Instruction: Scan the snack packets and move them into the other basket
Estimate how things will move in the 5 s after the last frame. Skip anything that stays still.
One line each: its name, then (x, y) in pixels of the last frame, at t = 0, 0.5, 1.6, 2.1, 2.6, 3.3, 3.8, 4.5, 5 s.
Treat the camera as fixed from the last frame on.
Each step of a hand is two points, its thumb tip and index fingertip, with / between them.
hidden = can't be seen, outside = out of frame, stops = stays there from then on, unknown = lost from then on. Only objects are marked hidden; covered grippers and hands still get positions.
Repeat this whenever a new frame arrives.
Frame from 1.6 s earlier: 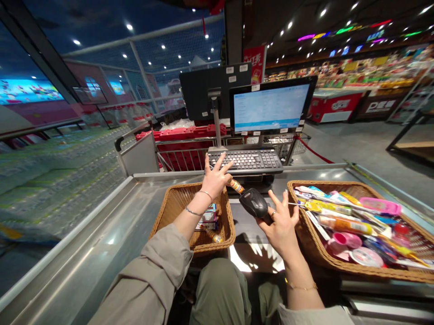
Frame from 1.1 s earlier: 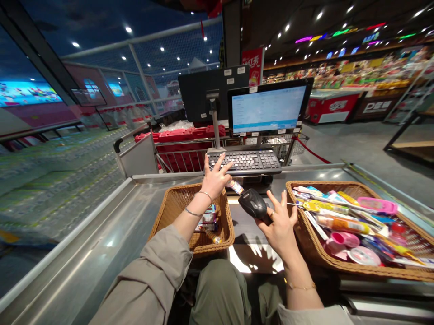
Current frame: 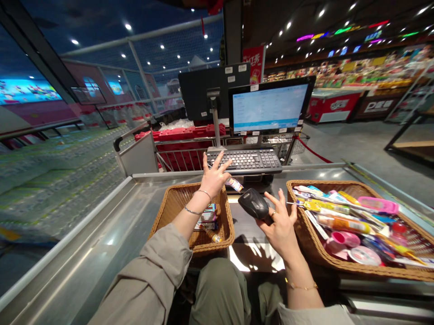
orange bottle-shaped candy: (235, 183) (234, 183) (233, 185) (233, 183) (233, 183) (233, 183) (232, 184) (226, 195) (225, 198)
left hand: (228, 177)/(230, 180) (229, 179)/(230, 179) (227, 179)/(228, 181) (227, 180)/(227, 181) (226, 180)/(226, 182) (224, 179)/(225, 181) (225, 180)/(225, 182) (223, 196)/(220, 196) (219, 204)/(220, 199)

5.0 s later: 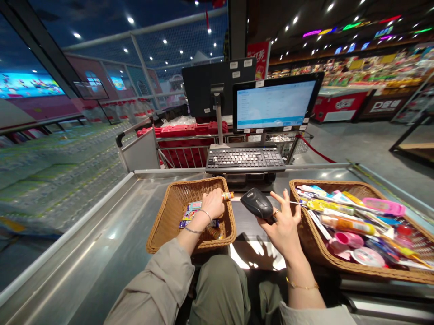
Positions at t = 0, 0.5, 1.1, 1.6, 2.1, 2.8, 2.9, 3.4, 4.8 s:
black barcode scanner: (257, 203) (256, 203) (256, 203) (256, 204) (256, 203) (254, 202) (254, 201) (275, 199) (279, 198)
orange bottle-shaped candy: (227, 196) (227, 192) (228, 188) (224, 182) (230, 182) (231, 179) (231, 178) (244, 173) (257, 182)
left hand: (220, 201)/(222, 197) (230, 192)/(226, 196) (228, 187)/(229, 192) (229, 186)/(228, 186) (231, 188)/(229, 183) (234, 184)/(230, 183) (234, 183)/(230, 181) (248, 177)/(245, 179) (261, 186)/(258, 187)
right hand: (261, 214)/(263, 214) (260, 215)/(262, 214) (260, 215)/(262, 214) (260, 215)/(262, 214) (260, 215)/(261, 214) (256, 213)/(258, 212) (256, 213)/(258, 211) (272, 211)/(277, 207) (278, 211)/(281, 210)

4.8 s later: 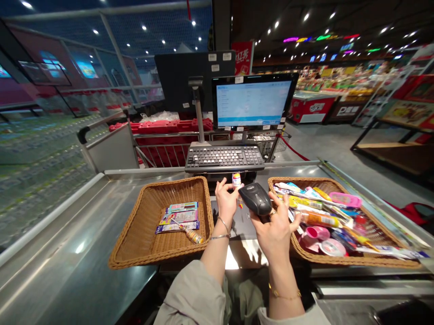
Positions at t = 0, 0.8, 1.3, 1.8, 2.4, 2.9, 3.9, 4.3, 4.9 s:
black barcode scanner: (256, 199) (255, 200) (256, 202) (255, 203) (265, 200) (280, 200) (343, 211) (377, 226) (377, 226)
orange bottle-shaped candy: (237, 182) (233, 180) (233, 179) (232, 179) (235, 179) (246, 174) (284, 166) (311, 167) (340, 206)
left hand: (240, 186)/(238, 187) (238, 184)/(234, 183) (236, 183)/(234, 185) (236, 183)/(233, 184) (239, 183)/(236, 184) (252, 180)/(249, 179) (300, 170)/(294, 172) (332, 169)/(327, 177) (315, 171)/(301, 169)
right hand: (255, 211)/(258, 210) (254, 213)/(256, 208) (255, 215)/(257, 212) (254, 215)/(256, 211) (260, 211)/(265, 206) (272, 210)/(283, 200) (322, 212)/(356, 216) (341, 226)/(383, 229) (347, 225)/(384, 233)

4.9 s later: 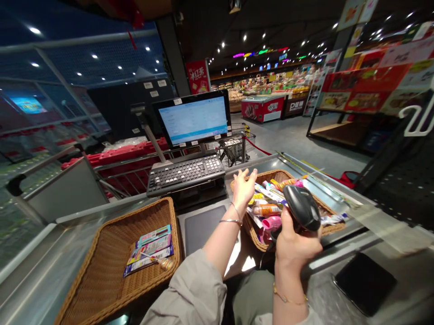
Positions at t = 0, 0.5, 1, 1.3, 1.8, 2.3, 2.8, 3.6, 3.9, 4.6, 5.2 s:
black barcode scanner: (302, 207) (264, 203) (204, 214) (187, 219) (184, 220) (187, 219) (189, 220) (187, 222) (189, 223) (198, 219) (202, 218)
pink and white snack packet: (151, 247) (151, 247) (151, 247) (151, 247) (157, 248) (161, 246) (159, 241) (144, 225) (147, 217) (165, 205) (173, 203)
left hand: (256, 171)/(250, 170) (205, 203)/(199, 192) (157, 225)/(152, 214) (153, 235)/(149, 222) (156, 259)/(156, 248) (159, 261)/(158, 246) (158, 256)/(154, 239) (143, 231)/(146, 216) (146, 220)/(151, 205) (166, 209)/(171, 194) (172, 206)/(178, 192)
right hand: (281, 213)/(309, 211) (250, 210)/(276, 202) (203, 226)/(208, 214) (188, 231)/(192, 226) (186, 232)/(188, 226) (187, 231)/(190, 225) (190, 232)/(192, 226) (192, 233)/(193, 229) (194, 234)/(194, 229) (207, 231)/(203, 223) (214, 230)/(208, 222)

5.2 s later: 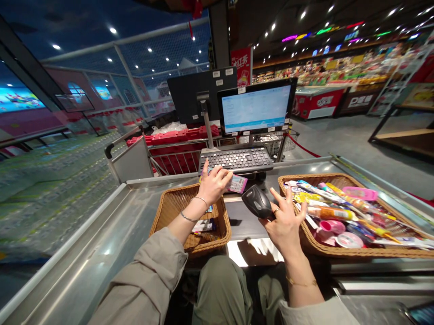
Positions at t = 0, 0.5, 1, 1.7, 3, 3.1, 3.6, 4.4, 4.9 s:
black barcode scanner: (258, 201) (258, 202) (258, 202) (261, 200) (318, 200) (324, 201) (360, 206) (361, 208) (295, 199)
pink and white snack packet: (231, 182) (232, 183) (231, 182) (234, 181) (277, 175) (282, 174) (314, 176) (320, 187) (320, 187)
left hand: (227, 185)/(235, 174) (227, 185)/(235, 174) (227, 184)/(234, 174) (229, 183)/(236, 173) (272, 176)/(284, 165) (277, 175)/(290, 165) (309, 178)/(323, 166) (303, 187)/(305, 173) (243, 196)/(243, 181)
right hand: (270, 215)/(264, 206) (271, 215)/(265, 206) (269, 214)/(265, 206) (271, 212)/(268, 205) (312, 208)/(319, 206) (317, 209)/(326, 205) (341, 211)/(366, 207) (341, 213)/(374, 207) (292, 210)/(300, 199)

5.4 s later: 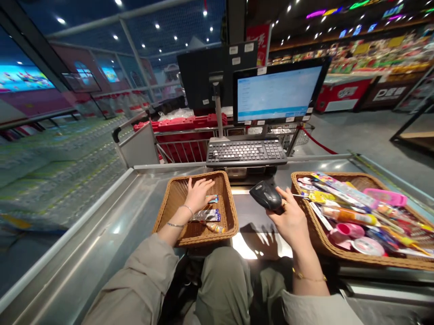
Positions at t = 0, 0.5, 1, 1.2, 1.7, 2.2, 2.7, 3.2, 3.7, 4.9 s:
black barcode scanner: (267, 196) (255, 197) (254, 199) (255, 199) (256, 199) (257, 199) (259, 200) (264, 199) stops
teal snack packet: (211, 199) (211, 199) (204, 197) (204, 198) (205, 199) (204, 198) (202, 188) (217, 175) (243, 177) (253, 180)
left hand: (214, 196)/(216, 183) (201, 204)/(205, 195) (198, 203)/(199, 200) (197, 201)/(198, 201) (198, 205)/(199, 201) (197, 202)/(198, 199) (194, 188)/(200, 186) (203, 177)/(209, 171) (222, 177)/(229, 170) (232, 179)/(238, 173)
right hand: (269, 209)/(269, 204) (259, 210)/(258, 206) (258, 210)/(257, 205) (258, 210)/(258, 206) (259, 211)/(258, 206) (260, 211)/(259, 206) (262, 213)/(261, 207) (269, 213)/(267, 206) (271, 210)/(270, 203) (268, 211)/(270, 203)

